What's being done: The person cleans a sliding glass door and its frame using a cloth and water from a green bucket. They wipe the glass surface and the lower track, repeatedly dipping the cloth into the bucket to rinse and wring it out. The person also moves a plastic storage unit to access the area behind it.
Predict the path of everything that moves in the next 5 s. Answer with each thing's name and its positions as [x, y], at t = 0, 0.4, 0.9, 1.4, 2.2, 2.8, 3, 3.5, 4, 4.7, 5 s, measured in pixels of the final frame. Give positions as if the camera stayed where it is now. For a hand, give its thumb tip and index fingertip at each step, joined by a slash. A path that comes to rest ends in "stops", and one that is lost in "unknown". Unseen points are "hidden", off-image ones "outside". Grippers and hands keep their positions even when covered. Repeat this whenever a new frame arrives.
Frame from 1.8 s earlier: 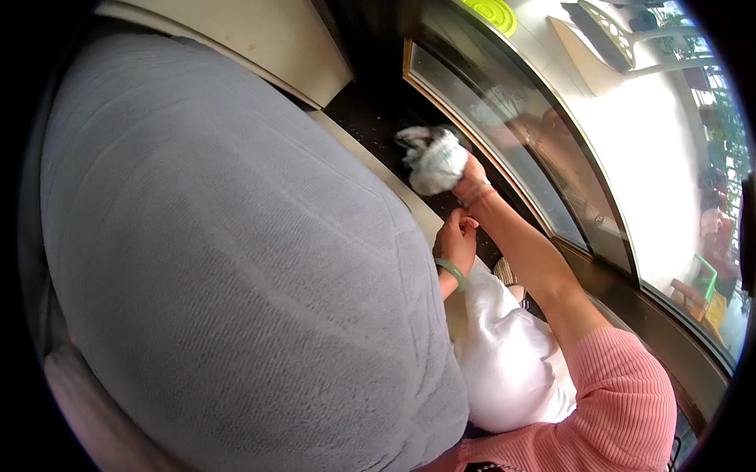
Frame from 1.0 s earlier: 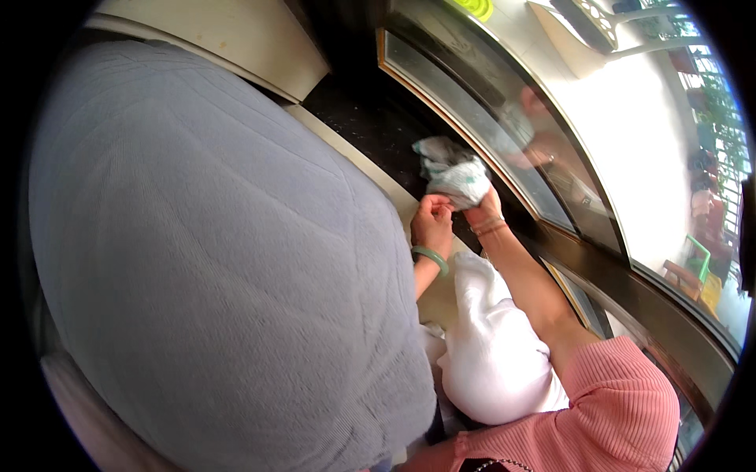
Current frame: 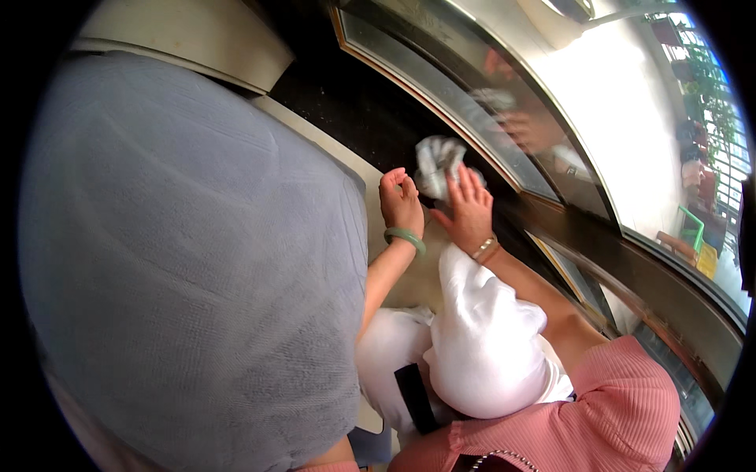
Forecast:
white cloth with teal stripes: [443, 168] [349, 107] [353, 137] [367, 149] [425, 152] [430, 152] [432, 151] [450, 266] [401, 179] [416, 156] [403, 228]
left hand: [407, 177]/[403, 173] [401, 171]/[394, 162] [406, 169]/[412, 172] [421, 167]/[425, 167] [419, 165]/[416, 149] [429, 173]/[439, 147] [423, 172]/[425, 146] [445, 300]/[439, 274] [376, 251]/[354, 235] [383, 259]/[361, 247] [376, 262]/[357, 252]
right hand: [439, 210]/[454, 174] [351, 132]/[357, 101] [350, 168]/[336, 143] [368, 161]/[353, 139] [435, 181]/[431, 151] [436, 186]/[434, 153] [433, 179]/[431, 148] [454, 291]/[438, 277] [374, 204]/[364, 181] [419, 180]/[414, 155] [424, 242]/[403, 240]

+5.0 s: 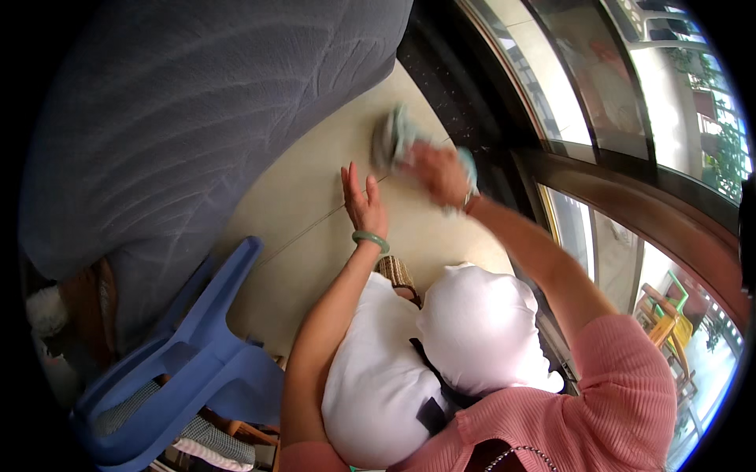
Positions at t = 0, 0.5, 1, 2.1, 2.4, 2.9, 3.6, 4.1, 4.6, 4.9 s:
white cloth with teal stripes: [413, 153] [442, 59] [437, 177] [482, 173] [464, 237] [545, 394] [594, 412] [582, 424] [549, 377] [550, 300]
left hand: [374, 175]/[356, 160] [409, 157]/[395, 139] [401, 182]/[389, 171] [426, 308]/[418, 297] [437, 321]/[431, 308] [517, 383]/[517, 373] [630, 450]/[641, 429] [597, 428]/[581, 403] [520, 370]/[533, 350] [551, 336]/[550, 320]
right hand: [430, 177]/[410, 164] [459, 78]/[440, 64] [453, 201]/[439, 193] [487, 193]/[474, 166] [478, 259]/[454, 254] [553, 372]/[556, 366] [614, 392]/[615, 379] [601, 399]/[587, 397] [536, 372]/[536, 351] [534, 292]/[533, 269]

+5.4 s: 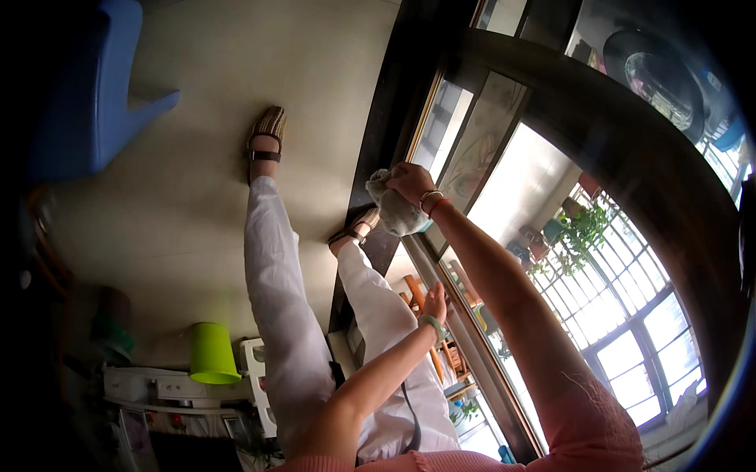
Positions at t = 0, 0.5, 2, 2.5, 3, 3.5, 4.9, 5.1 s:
white cloth with teal stripes: [396, 203] [448, 8] [397, 198] [466, 215] [468, 236] [499, 226] [493, 253] [493, 244]
metal-framed sliding glass door: [549, 224] [528, 220] [599, 215] [637, 231] [661, 234] [696, 223] hidden hidden
left hand: [439, 283]/[444, 286] [450, 284]/[445, 294] [462, 281]/[456, 272] [575, 305]/[592, 266] [604, 308]/[626, 261] [620, 297]/[645, 248] [610, 266]/[628, 251] [610, 274]/[629, 259]
right hand: [393, 180]/[391, 172] [437, 22]/[441, 20] [416, 177]/[395, 180] [498, 209]/[486, 205] [529, 240]/[515, 232] [550, 220]/[534, 207] [508, 240]/[498, 235] [513, 230]/[498, 218]

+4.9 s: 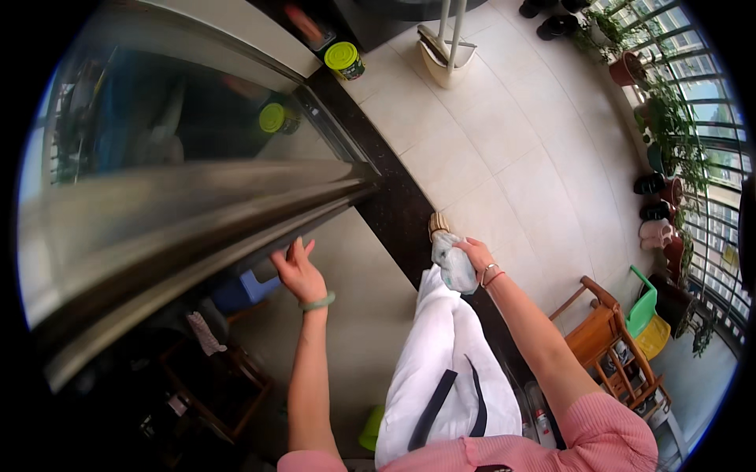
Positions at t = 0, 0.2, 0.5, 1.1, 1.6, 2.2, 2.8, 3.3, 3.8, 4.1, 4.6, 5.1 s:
white cloth with teal stripes: [454, 262] [457, 251] [462, 209] [448, 128] [353, 102] [313, 85] [339, 105] [298, 85] [301, 72] [296, 80] [314, 78] [361, 130]
left hand: [295, 243]/[279, 235] [291, 248]/[275, 240] [288, 246]/[276, 245] [350, 230]/[325, 240] [385, 136]/[381, 141] [360, 142]/[352, 150] [357, 142]/[351, 152] [356, 146]/[351, 155] [358, 145]/[351, 153] [359, 143]/[351, 152] [362, 141]/[352, 148] [358, 155]/[363, 162]
right hand: [453, 243]/[451, 244] [456, 232]/[460, 229] [459, 194]/[463, 196] [445, 122]/[445, 127] [354, 105]/[354, 101] [314, 91]/[308, 84] [341, 111]/[337, 106] [295, 86]/[290, 78] [302, 76]/[297, 67] [296, 81]/[287, 74] [315, 87]/[309, 81] [374, 146]/[366, 149]

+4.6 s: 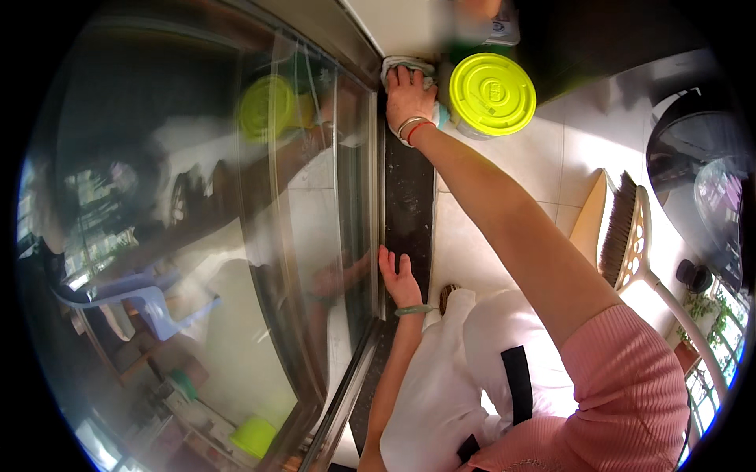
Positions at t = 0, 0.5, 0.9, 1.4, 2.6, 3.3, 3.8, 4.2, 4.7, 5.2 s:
white cloth with teal stripes: [409, 83] [414, 253] [409, 107] [408, 241] [436, 274] [411, 258] [411, 179] [412, 252] [416, 260] [409, 311]
round tub with lime-green lid: [491, 96] [491, 96] [491, 96] [491, 96] [411, 77] [415, 92] [415, 92] [415, 92] hidden hidden
left hand: [402, 254]/[381, 244] [382, 267]/[383, 263] [404, 261]/[391, 253] [402, 260]/[385, 252] [406, 117]/[375, 91] [407, 288]/[397, 274] [385, 327]/[374, 328] [386, 331]/[377, 325] [384, 361]/[372, 348] [384, 358]/[369, 340]
right hand: [397, 92]/[395, 73] [413, 274]/[399, 268] [397, 114]/[396, 90] [415, 270]/[401, 256] [440, 78]/[438, 82] [424, 286]/[397, 268] [398, 174]/[396, 144] [410, 274]/[394, 249] [409, 271]/[391, 257] [398, 321]/[388, 307]

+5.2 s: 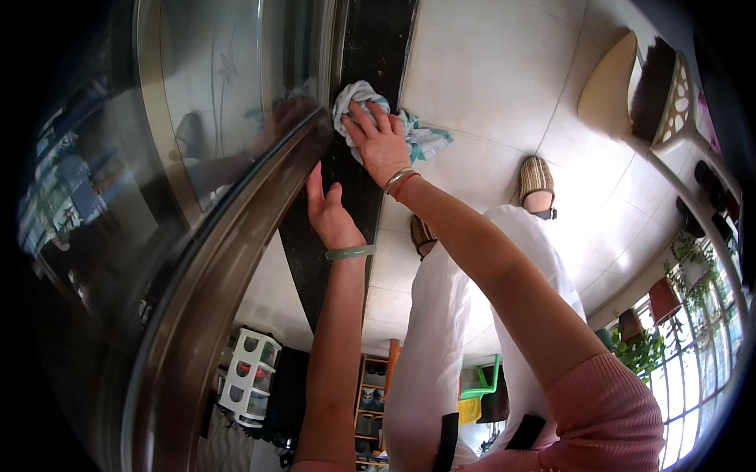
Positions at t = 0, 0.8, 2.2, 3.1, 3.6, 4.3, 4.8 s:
white cloth with teal stripes: [378, 120] [431, 326] [351, 420] [218, 418] [196, 395] [203, 341] [212, 378]
left hand: [336, 186]/[317, 160] [374, 316]/[410, 294] [342, 415]/[342, 405] [231, 410]/[230, 402] [209, 397]/[212, 388] [234, 387]/[236, 379] [262, 406]/[267, 397]
right hand: [360, 140]/[349, 119] [439, 279]/[425, 270] [335, 424]/[331, 412] [202, 413]/[206, 406] [188, 385]/[193, 382] [195, 335]/[195, 326] [222, 390]/[227, 381]

